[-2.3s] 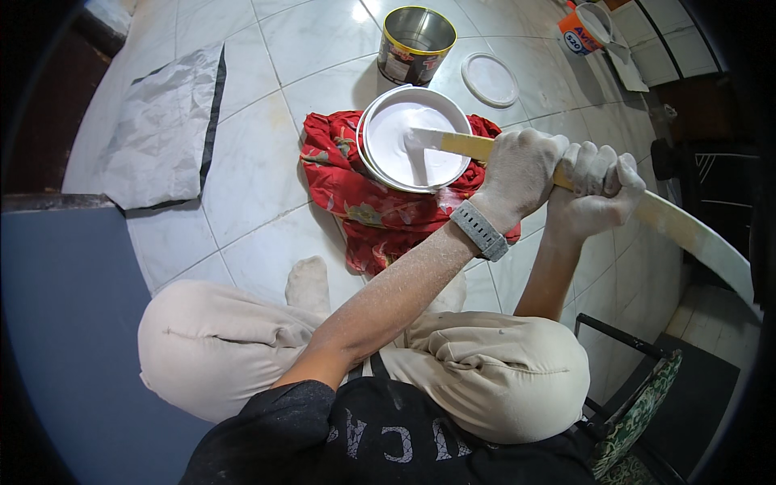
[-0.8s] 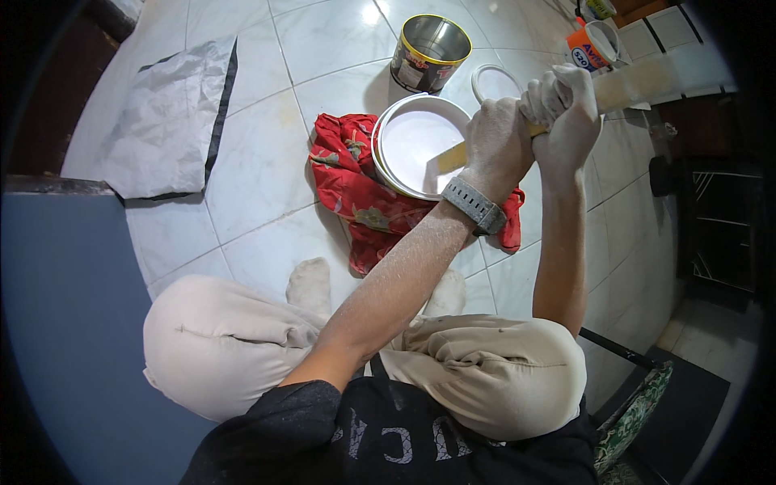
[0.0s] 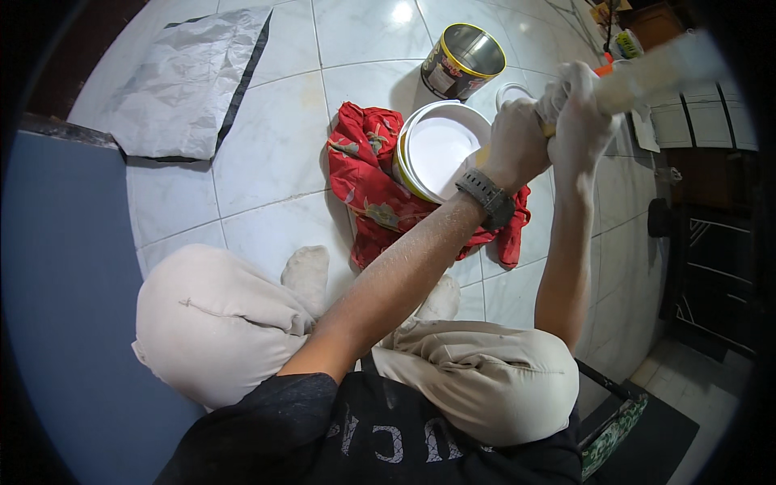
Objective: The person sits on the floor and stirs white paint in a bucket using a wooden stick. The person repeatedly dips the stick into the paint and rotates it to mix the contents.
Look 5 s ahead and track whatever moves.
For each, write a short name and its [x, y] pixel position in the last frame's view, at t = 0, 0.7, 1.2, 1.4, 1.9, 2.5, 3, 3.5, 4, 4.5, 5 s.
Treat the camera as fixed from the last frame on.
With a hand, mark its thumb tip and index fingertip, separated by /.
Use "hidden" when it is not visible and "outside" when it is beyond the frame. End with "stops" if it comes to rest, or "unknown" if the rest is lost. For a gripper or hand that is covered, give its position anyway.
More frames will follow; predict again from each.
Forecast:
long flat wooden stirring stick: [549, 129] [559, 157] [569, 157] [566, 166] [576, 220] [590, 242] [637, 296] [595, 222] [579, 202] [583, 211] [629, 258]
left hand: [565, 132]/[552, 127] [568, 144]/[560, 144] [566, 151]/[559, 150] [560, 156]/[557, 158] [574, 206]/[571, 206] [578, 228]/[574, 229] [622, 280]/[624, 274] [594, 209]/[590, 208] [585, 191]/[581, 190] [570, 198]/[566, 200] [621, 237]/[618, 236]
right hand: [568, 65]/[572, 93] [603, 120]/[598, 152] [604, 106]/[606, 140] [614, 133]/[608, 164] [624, 210]/[612, 232] [638, 239]/[623, 260] [686, 304]/[665, 319] [650, 205]/[639, 229] [626, 186]/[617, 212] [633, 190]/[622, 219] [689, 264]/[667, 285]

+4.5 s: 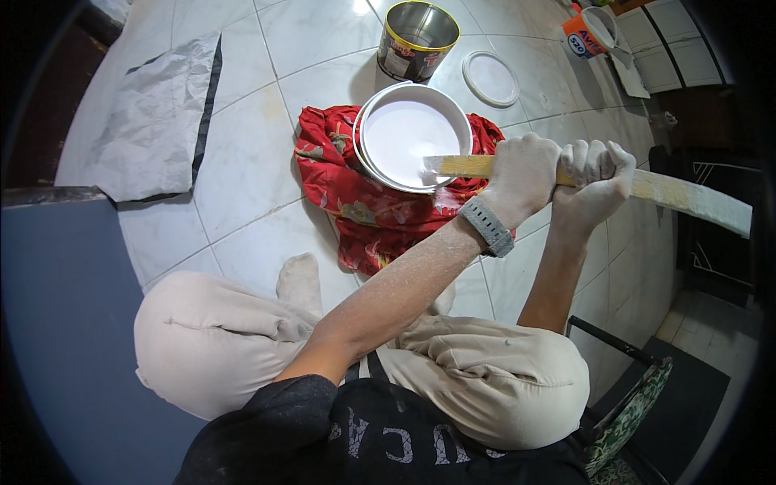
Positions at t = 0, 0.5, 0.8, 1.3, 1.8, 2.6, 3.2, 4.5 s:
long flat wooden stirring stick: [564, 177] [622, 224] [592, 201] [548, 168] [553, 167] [608, 209] [562, 180] [590, 194]
left hand: [549, 164]/[545, 168] [610, 200]/[606, 200] [583, 182]/[579, 182] [551, 160]/[548, 157] [555, 160]/[551, 156] [609, 187]/[606, 184] [548, 167]/[547, 170] [584, 177]/[580, 177]
right hand: [616, 144]/[609, 180] [693, 224]/[670, 251] [658, 184]/[641, 213] [602, 137]/[595, 170] [602, 132]/[597, 167] [678, 210]/[659, 234] [616, 150]/[607, 180] [657, 186]/[641, 215]

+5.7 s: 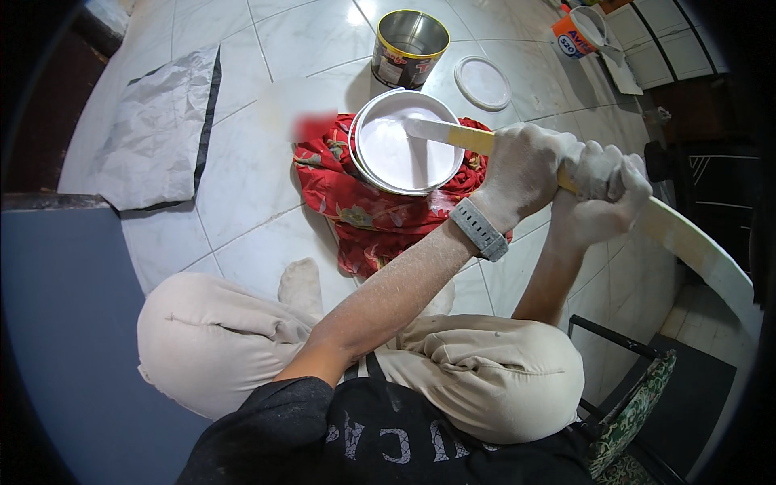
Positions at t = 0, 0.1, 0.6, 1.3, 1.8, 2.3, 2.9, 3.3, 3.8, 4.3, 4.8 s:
long flat wooden stirring stick: [565, 181] [556, 173] [537, 116] [516, 111] [517, 109] [533, 136] [575, 173] [541, 169] [568, 187] [540, 165] [569, 186]
left hand: [571, 164]/[567, 164] [562, 162]/[559, 157] [519, 119]/[516, 115] [510, 119]/[506, 118] [517, 120]/[512, 119] [526, 139]/[515, 130] [542, 152]/[531, 149] [537, 159]/[530, 163] [577, 167]/[566, 164] [537, 156]/[532, 153] [578, 164]/[565, 161]
right hand: [627, 161]/[615, 191] [612, 145]/[605, 177] [671, 271]/[661, 253] [649, 443]/[654, 408] [633, 484]/[642, 450] [548, 144]/[557, 138] [566, 124]/[557, 162] [590, 121]/[583, 165] [638, 159]/[617, 197] [581, 110]/[582, 161] [640, 160]/[620, 201]

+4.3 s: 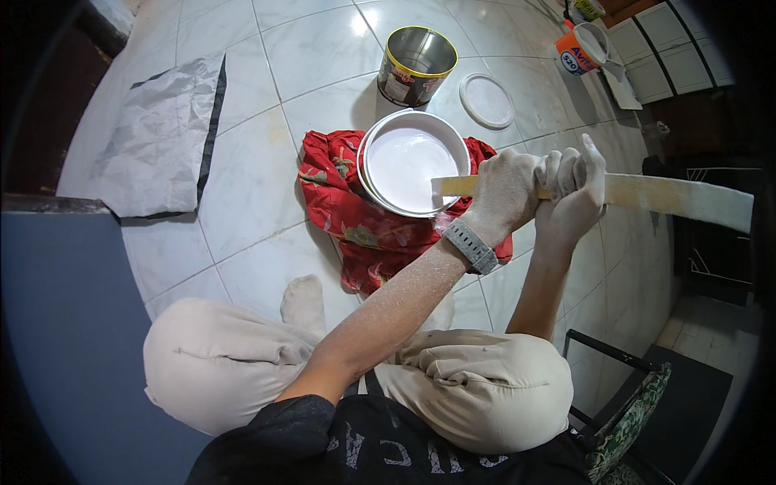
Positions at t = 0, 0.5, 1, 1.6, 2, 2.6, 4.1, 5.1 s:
long flat wooden stirring stick: [543, 192] [571, 215] [545, 196] [599, 240] [550, 205] [572, 220] [568, 219] [562, 212]
left hand: [540, 181]/[535, 178] [580, 192]/[568, 189] [542, 182]/[537, 185] [600, 215]/[591, 212] [556, 190]/[551, 189] [565, 203]/[562, 204] [576, 202]/[572, 200] [569, 196]/[563, 192]
right hand: [586, 141]/[584, 191] [640, 193]/[619, 230] [589, 147]/[585, 197] [671, 224]/[646, 260] [607, 172]/[591, 197] [638, 190]/[621, 228] [629, 194]/[611, 222] [619, 181]/[605, 217]

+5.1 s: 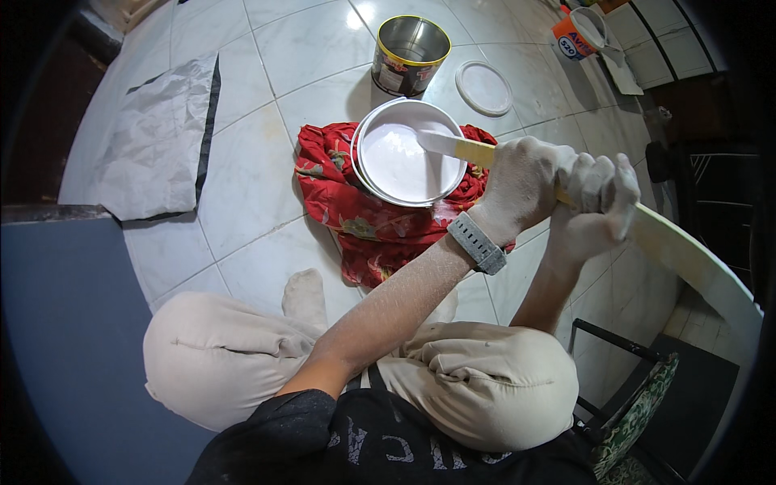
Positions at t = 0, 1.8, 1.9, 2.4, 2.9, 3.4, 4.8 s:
long flat wooden stirring stick: [563, 196] [589, 201] [578, 193] [558, 116] [569, 181] [534, 217] [524, 206]
left hand: [569, 180]/[563, 177] [596, 180]/[590, 176] [589, 172]/[582, 167] [569, 112]/[559, 113] [581, 173]/[576, 173] [543, 212]/[537, 205] [527, 206]/[523, 198]
right hand: [620, 162]/[607, 200] [668, 188]/[649, 215] [655, 171]/[637, 200] [591, 27]/[607, 92] [635, 132]/[620, 182] [600, 207]/[576, 246] [585, 173]/[573, 211]

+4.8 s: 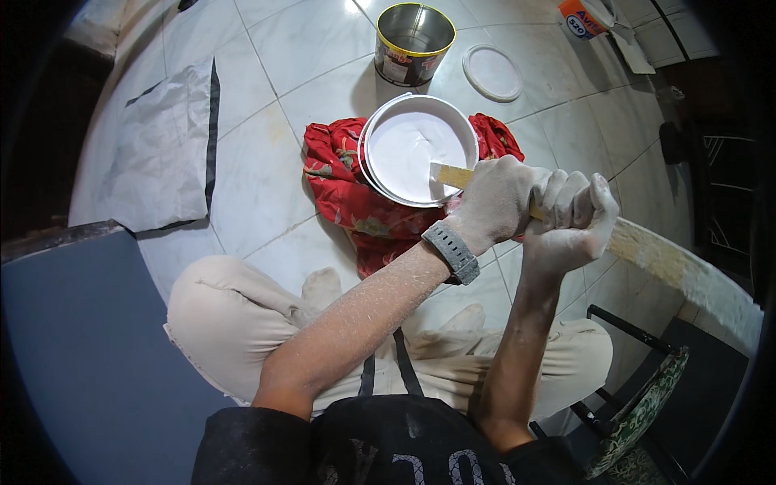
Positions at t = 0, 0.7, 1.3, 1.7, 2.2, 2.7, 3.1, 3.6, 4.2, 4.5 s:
long flat wooden stirring stick: [536, 210] [571, 247] [556, 226] [576, 247] [543, 214] [575, 244] [541, 214] [574, 239] [543, 214] [567, 233]
left hand: [540, 206]/[535, 198] [580, 220]/[575, 216] [553, 214]/[550, 210] [581, 219]/[579, 213] [540, 208]/[538, 204] [579, 223]/[579, 216] [541, 203]/[541, 202] [575, 228]/[576, 213] [546, 213]/[540, 200] [568, 228]/[569, 208]
right hand: [599, 181]/[586, 220] [651, 246]/[624, 278] [628, 204]/[608, 240] [657, 253]/[627, 280] [611, 183]/[595, 221] [656, 245]/[627, 276] [604, 180]/[590, 220] [658, 245]/[630, 274] [615, 189]/[599, 221] [654, 243]/[624, 267]

